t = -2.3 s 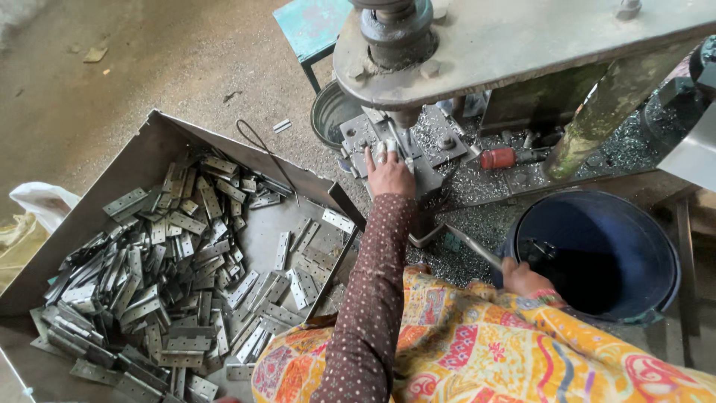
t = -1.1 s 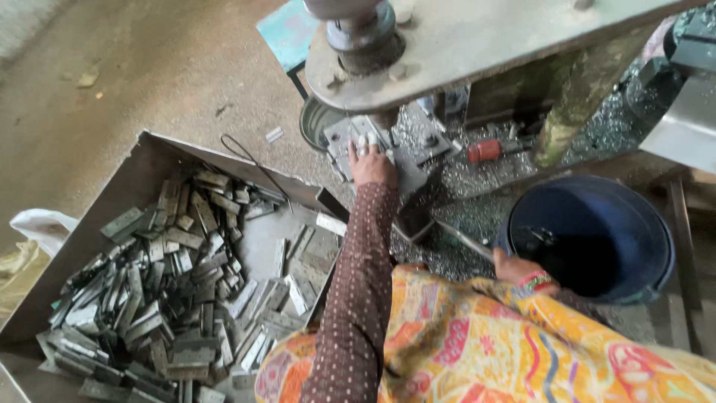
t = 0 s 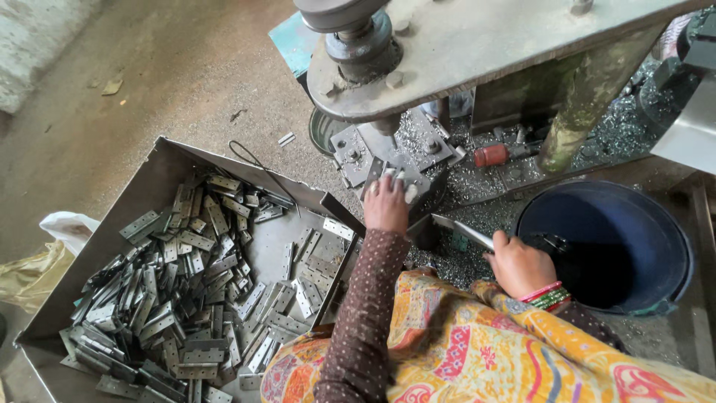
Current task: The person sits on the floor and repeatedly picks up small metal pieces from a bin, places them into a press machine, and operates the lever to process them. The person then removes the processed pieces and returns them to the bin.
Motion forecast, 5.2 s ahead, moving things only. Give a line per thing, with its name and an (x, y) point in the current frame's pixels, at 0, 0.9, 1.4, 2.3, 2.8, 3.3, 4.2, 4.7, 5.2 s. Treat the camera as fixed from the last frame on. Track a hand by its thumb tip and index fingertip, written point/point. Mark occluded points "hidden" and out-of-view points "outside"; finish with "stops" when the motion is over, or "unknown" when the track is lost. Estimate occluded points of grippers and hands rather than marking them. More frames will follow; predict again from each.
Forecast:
metal press lever handle: (464, 229) (471, 244) (469, 244) (474, 232) (471, 231) (477, 232) (471, 218) (472, 220) (467, 234)
steel hinge with holes: (394, 179) (398, 172) (398, 172) (392, 156) (386, 146) (380, 134) stops
steel hinge with holes: hidden hidden hidden hidden hidden hidden (307, 280) (287, 272) (360, 192)
left hand: (395, 191)/(390, 172) (416, 188)/(401, 181) (411, 192)/(402, 192) (403, 183)/(400, 184) (401, 183)/(399, 179) (393, 196)/(390, 185) (279, 277)/(277, 273) (278, 281)/(266, 268) (355, 196)/(342, 178)
right hand: (485, 253)/(503, 247) (509, 284)/(518, 268) (504, 282)/(512, 266) (507, 273)/(522, 259) (510, 266)/(519, 261) (504, 271)/(525, 264) (499, 256)/(526, 249) (500, 258)/(521, 247) (496, 271)/(514, 257)

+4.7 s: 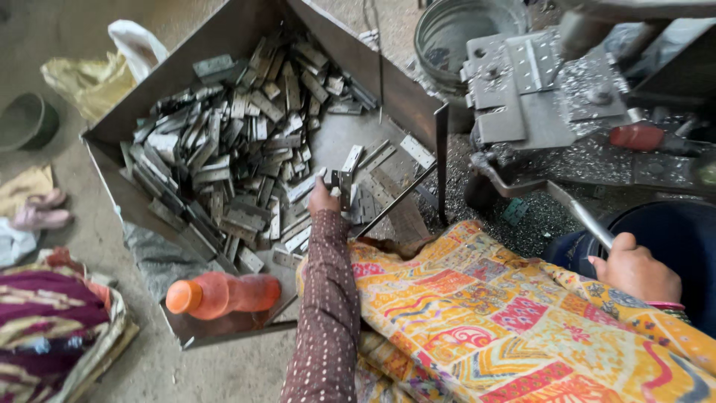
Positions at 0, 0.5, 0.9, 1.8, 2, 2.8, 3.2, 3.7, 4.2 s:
metal press lever handle: (577, 209) (569, 222) (574, 216) (562, 228) (556, 230) (569, 222) (556, 239) (554, 226) (583, 217)
steel hinge with holes: (339, 187) (484, 129) (527, 146) (523, 125) (525, 119) (520, 106) (519, 101) (520, 67) (536, 157)
left hand: (327, 192)/(319, 174) (478, 132)/(474, 105) (535, 188)/(524, 153) (533, 151)/(520, 141) (531, 148)/(517, 147) (521, 153)/(522, 137) (524, 143)/(518, 140) (528, 122)/(520, 122) (528, 187)/(536, 166)
right hand: (590, 261)/(627, 260) (583, 273)/(615, 267) (585, 265)/(618, 260) (577, 280)/(604, 269) (575, 281)/(590, 272) (592, 284)/(614, 276) (584, 295)/(599, 285) (584, 280)/(593, 275) (592, 259)/(625, 256)

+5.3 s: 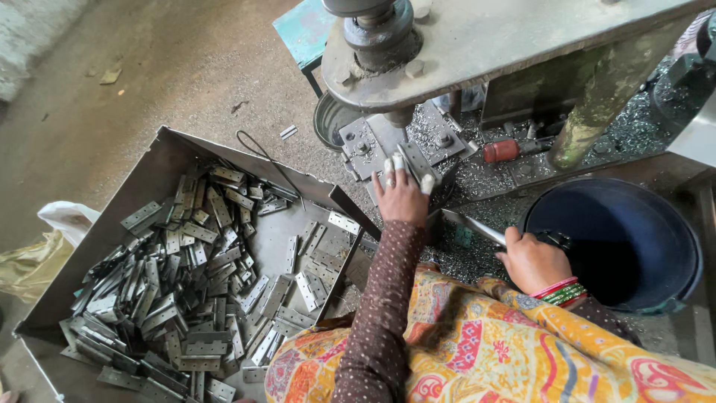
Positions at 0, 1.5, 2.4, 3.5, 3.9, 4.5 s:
metal press lever handle: (472, 223) (475, 228) (483, 204) (470, 214) (472, 224) (472, 222)
steel hinge with holes: (409, 165) (390, 133) (386, 127) stops
steel hinge with holes: hidden hidden (325, 246) (318, 258) (409, 164) (406, 161)
left hand: (423, 191)/(410, 179) (411, 174)/(406, 169) (322, 258)/(307, 244) (309, 262)/(315, 251) (423, 193)/(428, 185) (416, 183)/(410, 178)
right hand: (500, 255)/(518, 245) (506, 276)/(518, 260) (514, 240)/(547, 242) (503, 251)/(522, 238) (499, 258)/(518, 245) (501, 254)/(519, 244)

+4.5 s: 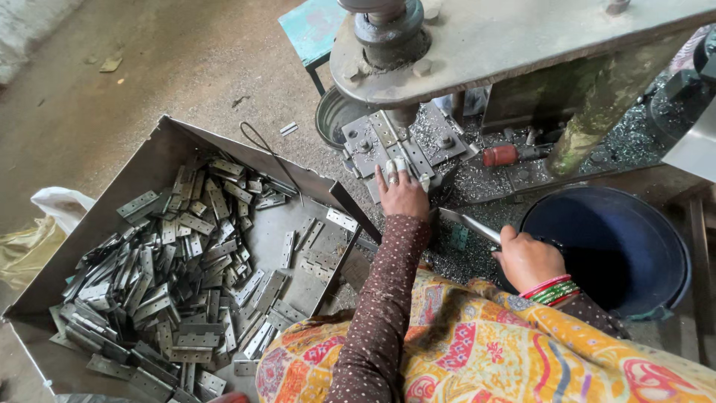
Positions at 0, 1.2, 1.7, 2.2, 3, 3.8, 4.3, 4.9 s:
steel hinge with holes: (407, 160) (399, 142) (394, 142) (393, 137) (419, 167) (387, 163) (414, 159) (412, 157)
left hand: (416, 182)/(410, 178) (413, 170)/(405, 176) (406, 175)/(403, 176) (403, 170)/(404, 171) (424, 200)/(421, 186) (394, 189)/(378, 173) (429, 182)/(413, 176) (426, 183)/(417, 181)
right hand: (496, 255)/(514, 246) (505, 271)/(524, 257) (507, 277)/(527, 261) (499, 271)/(520, 255) (494, 251)/(515, 242) (494, 250)/(516, 243) (499, 253)/(519, 245) (507, 272)/(525, 253)

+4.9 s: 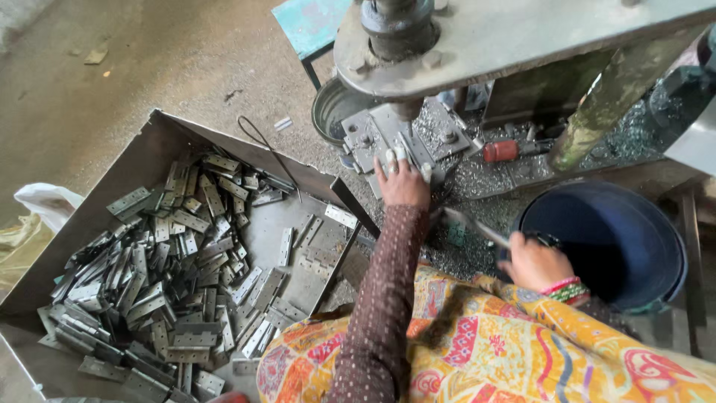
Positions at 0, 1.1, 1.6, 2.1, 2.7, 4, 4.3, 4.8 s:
metal press lever handle: (475, 225) (477, 221) (463, 228) (478, 202) (474, 206) (475, 224) (473, 226) (476, 230)
steel hinge with holes: (407, 152) (399, 123) (389, 120) (389, 120) (389, 120) (389, 120) (389, 120) (392, 114)
steel hinge with holes: hidden hidden hidden (266, 265) (274, 264) (398, 161) (417, 170) (411, 148)
left hand: (422, 179)/(412, 177) (416, 163)/(409, 157) (394, 191)/(389, 172) (272, 273)/(263, 265) (273, 267)/(268, 261) (399, 186)/(390, 167) (436, 199)/(421, 181) (427, 175)/(414, 163)
right hand: (502, 267)/(520, 248) (505, 267)/(525, 247) (513, 265)/(533, 252) (509, 240)/(539, 240) (504, 241)/(532, 239) (502, 261)/(520, 248) (498, 263)/(520, 250) (502, 280)/(522, 265)

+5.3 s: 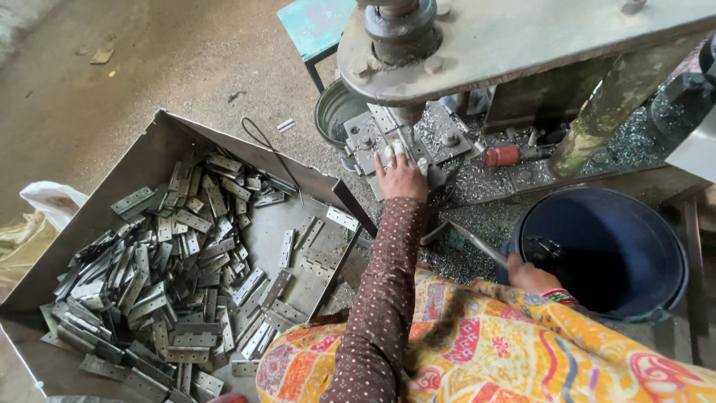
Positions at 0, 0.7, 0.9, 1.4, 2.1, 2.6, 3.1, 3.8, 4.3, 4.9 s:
metal press lever handle: (473, 238) (473, 236) (475, 223) (475, 223) (472, 218) (472, 218) (473, 235) (475, 238) (475, 228) (480, 230)
steel hinge with holes: (405, 147) (397, 137) (397, 130) (394, 127) (403, 146) (416, 165) (412, 156) (406, 146) (400, 125) (398, 121)
left hand: (416, 168)/(410, 167) (406, 170)/(405, 166) (406, 167)/(404, 163) (407, 162)/(405, 160) (408, 167)/(405, 154) (427, 197)/(412, 180) (419, 179)/(414, 180) (419, 172)/(415, 174) (419, 169)/(415, 165) (417, 179)/(416, 171)
right hand: (507, 270)/(516, 261) (510, 271)/(517, 261) (516, 259)/(525, 252) (500, 262)/(520, 249) (493, 251)/(512, 240) (494, 249)/(514, 240) (505, 273)/(512, 256) (514, 270)/(520, 262) (511, 269)/(518, 257) (507, 266)/(523, 256)

